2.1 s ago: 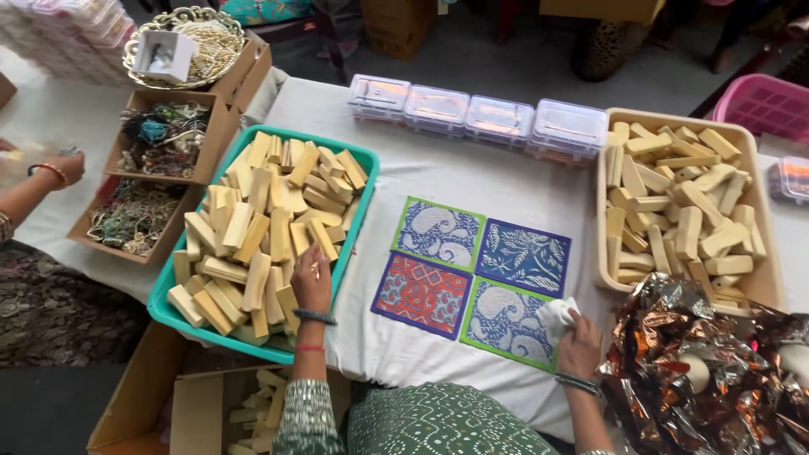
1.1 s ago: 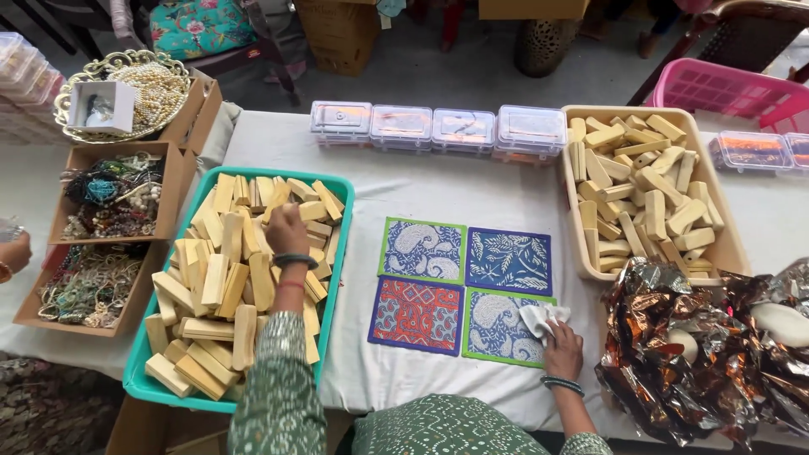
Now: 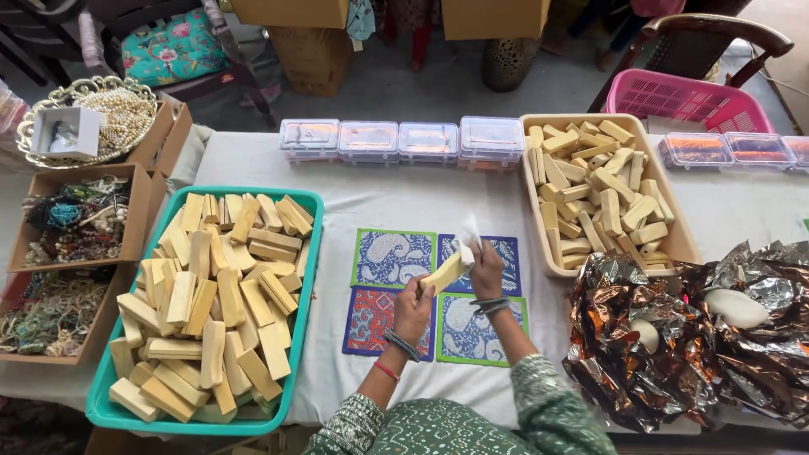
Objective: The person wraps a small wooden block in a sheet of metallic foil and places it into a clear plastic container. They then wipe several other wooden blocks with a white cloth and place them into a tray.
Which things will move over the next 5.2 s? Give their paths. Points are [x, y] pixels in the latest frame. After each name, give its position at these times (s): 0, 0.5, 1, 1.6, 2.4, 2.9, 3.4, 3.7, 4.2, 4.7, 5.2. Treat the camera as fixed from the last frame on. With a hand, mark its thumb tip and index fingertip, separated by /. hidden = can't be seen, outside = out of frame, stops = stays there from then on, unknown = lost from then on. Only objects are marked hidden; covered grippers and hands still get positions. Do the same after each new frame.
white cloth: [469, 240] [432, 284] [425, 256] [445, 240] [440, 278] [431, 295] [457, 258] [433, 293] [467, 272] [429, 298] [447, 249]
pale rounded wooden block: [444, 273] [422, 264] [431, 275] [442, 290] [433, 297] [425, 280] [446, 298] [438, 284] [450, 290] [431, 280] [443, 287]
left hand: [433, 286]/[431, 279] [411, 266]/[425, 263] [424, 268]/[436, 259] [439, 264]/[451, 275] [431, 273]/[441, 286] [417, 271]/[425, 275] [439, 276]/[454, 289] [413, 278]/[442, 284] [458, 291]/[459, 291] [417, 274]/[431, 272] [438, 266]/[448, 281]
right hand: [472, 244]/[475, 249] [434, 302]/[443, 293] [437, 276]/[429, 258] [446, 232]/[448, 240] [449, 276]/[449, 250] [428, 310]/[439, 286] [462, 253]/[460, 245] [433, 312]/[433, 289] [468, 250]/[462, 260] [435, 309]/[433, 288] [451, 245]/[449, 238]

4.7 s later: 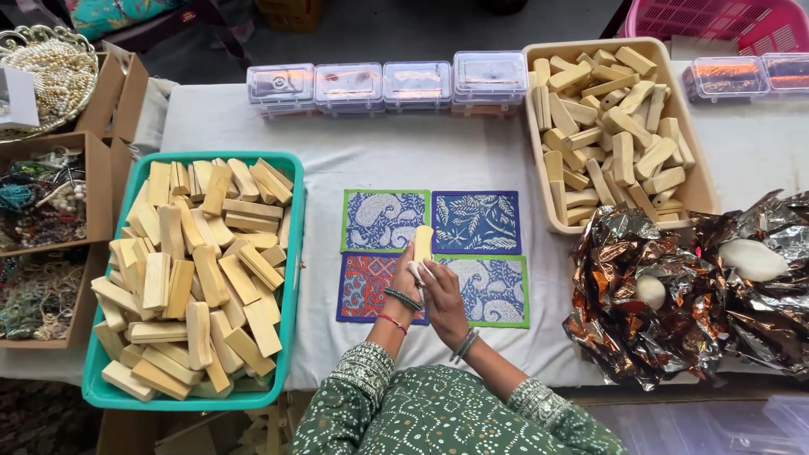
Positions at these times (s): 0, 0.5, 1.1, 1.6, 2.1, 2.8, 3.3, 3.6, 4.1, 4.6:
white cloth: [418, 272] [437, 217] [437, 254] [449, 235] [449, 257] [428, 243] [433, 267] [434, 242] [453, 255] [441, 261]
pale rounded wooden block: [422, 248] [434, 256] [430, 265] [427, 252] [426, 260] [413, 234] [430, 248] [427, 269] [419, 259] [431, 251]
left hand: [408, 242]/[422, 239] [429, 235]/[440, 249] [426, 234]/[440, 238] [416, 231]/[433, 227] [417, 234]/[433, 240] [398, 225]/[422, 225] [423, 234]/[436, 239] [416, 233]/[436, 234] [408, 231]/[424, 228] [428, 230]/[437, 226]
right hand: [426, 283]/[423, 261] [441, 213]/[439, 204] [445, 228]/[444, 216] [464, 215]/[455, 209] [446, 256]/[445, 239] [429, 252]/[434, 238] [437, 271]/[437, 262] [443, 238]/[438, 226] [463, 256]/[468, 236] [451, 239]/[437, 235]

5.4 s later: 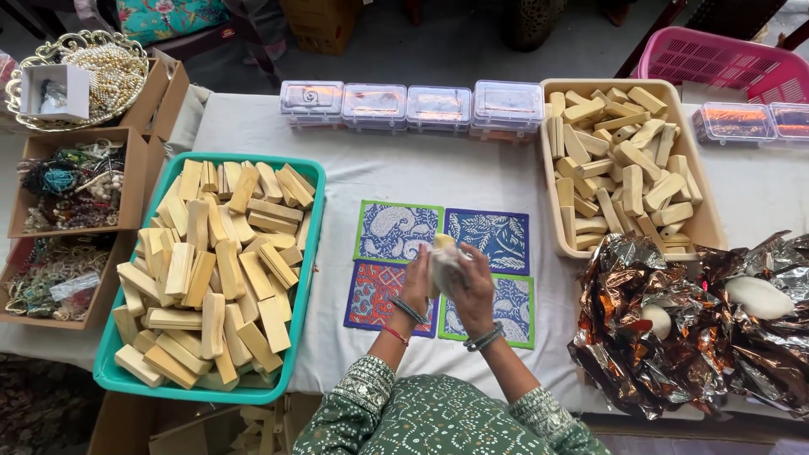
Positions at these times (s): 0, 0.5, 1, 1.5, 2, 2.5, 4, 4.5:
white cloth: [446, 265] [472, 268] [517, 290] [515, 289] [509, 281] [437, 244] [450, 296] [455, 246]
pale rounded wooden block: [442, 248] [414, 277] [373, 280] [377, 287] stops
grooved tan wooden block: [278, 264] [278, 264] [278, 264] [282, 250] [374, 255] hidden [432, 251] [445, 275]
left hand: [420, 245]/[449, 258] [422, 273]/[420, 280] [368, 267]/[362, 257] [293, 257]/[258, 245] [357, 236]/[378, 235] [438, 251]/[444, 242] [421, 239]/[436, 240] [448, 248]/[452, 273]
right hand: [450, 268]/[453, 252] [478, 254]/[483, 258] [522, 277]/[528, 277] [517, 279]/[527, 277] [514, 291]/[516, 278] [446, 253]/[445, 230] [463, 301]/[463, 283] [459, 228]/[460, 235]

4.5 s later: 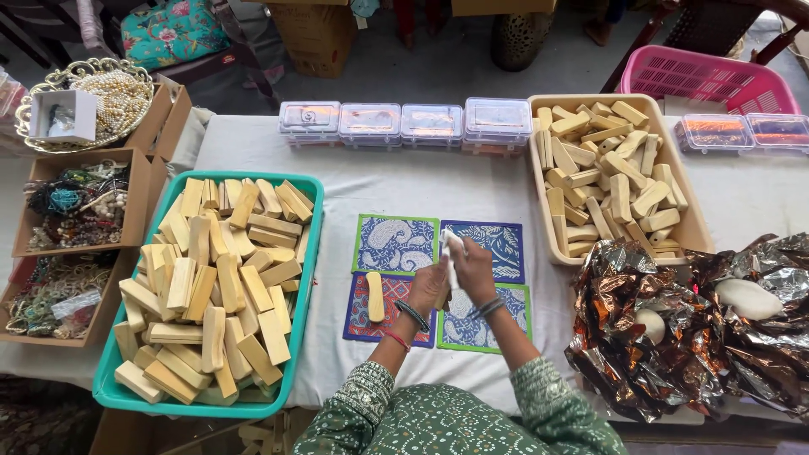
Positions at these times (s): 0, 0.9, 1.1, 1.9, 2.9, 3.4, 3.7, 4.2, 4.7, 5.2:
white cloth: [451, 257] [465, 277] [487, 255] [478, 258] [490, 268] [458, 250] [439, 283] [495, 254] [496, 257] [448, 276]
grooved tan wooden block: [442, 284] [439, 264] [457, 275] [451, 284] [442, 272] [442, 289] [428, 270] [462, 267] stops
left hand: [444, 258]/[449, 283] [429, 257]/[426, 243] [455, 277]/[462, 265] [441, 273]/[452, 291] [430, 263]/[452, 278] [437, 268]/[448, 277] [419, 257]/[423, 259] [457, 283]/[453, 271] [463, 283]/[455, 264] [453, 283]/[446, 262]
right hand: [455, 238]/[457, 246] [469, 267]/[465, 264] [494, 243]/[486, 242] [479, 259]/[478, 251] [485, 281]/[484, 279] [454, 263]/[460, 265] [431, 310]/[438, 282] [477, 268]/[486, 260] [481, 268]/[488, 262] [461, 294]/[452, 276]

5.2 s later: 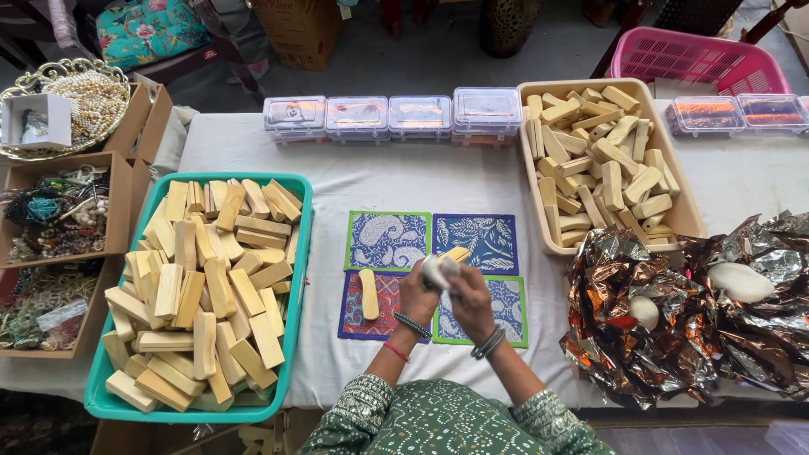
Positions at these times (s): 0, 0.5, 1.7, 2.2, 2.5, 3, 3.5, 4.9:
white cloth: [437, 272] [457, 256] [440, 248] [443, 279] [460, 291] [451, 268] [460, 276] [440, 289]
grooved tan wooden block: [453, 258] [446, 272] [434, 290] [430, 284] [428, 279] [442, 279] [438, 277] [446, 258]
left hand: [444, 278]/[435, 257] [454, 282]/[444, 262] [425, 263]/[444, 270] [416, 254]/[430, 261] [416, 251]/[431, 249] [449, 295]/[440, 242] [434, 261]/[429, 242] [430, 268]/[435, 254]
right hand: [451, 289]/[441, 272] [472, 276]/[464, 256] [452, 263]/[444, 245] [449, 297]/[440, 275] [468, 309]/[455, 295] [468, 284]/[456, 267] [468, 291]/[466, 272] [455, 299]/[447, 287]

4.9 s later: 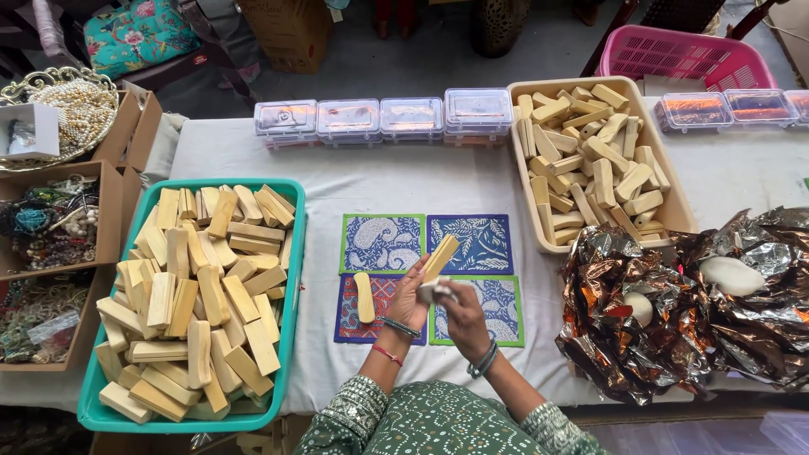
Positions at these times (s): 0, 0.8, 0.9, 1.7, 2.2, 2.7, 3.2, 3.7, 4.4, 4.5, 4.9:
white cloth: [434, 291] [465, 247] [466, 247] [468, 253] [454, 257] [448, 298] [448, 254] [431, 287] [467, 262] [465, 262] [438, 288]
grooved tan wooden block: [439, 259] [441, 266] [441, 268] [444, 270] [436, 282] [425, 275] [433, 286] [421, 271] [439, 278] [438, 277] [428, 267]
left hand: [423, 270]/[428, 255] [430, 279]/[434, 263] [432, 280]/[436, 263] [442, 289]/[440, 265] [430, 280]/[438, 266] [417, 275]/[424, 261] [427, 282]/[435, 271] [419, 277]/[420, 255] [438, 291]/[432, 274] [439, 291]/[430, 271] [427, 283]/[418, 265]
right hand: [449, 300]/[440, 288] [462, 259]/[463, 247] [463, 259]/[465, 247] [466, 263]/[468, 250] [458, 273]/[457, 256] [463, 310]/[451, 297] [450, 263]/[447, 257] [443, 304]/[432, 290] [464, 276]/[468, 257] [462, 279]/[467, 256] [445, 307]/[434, 293]

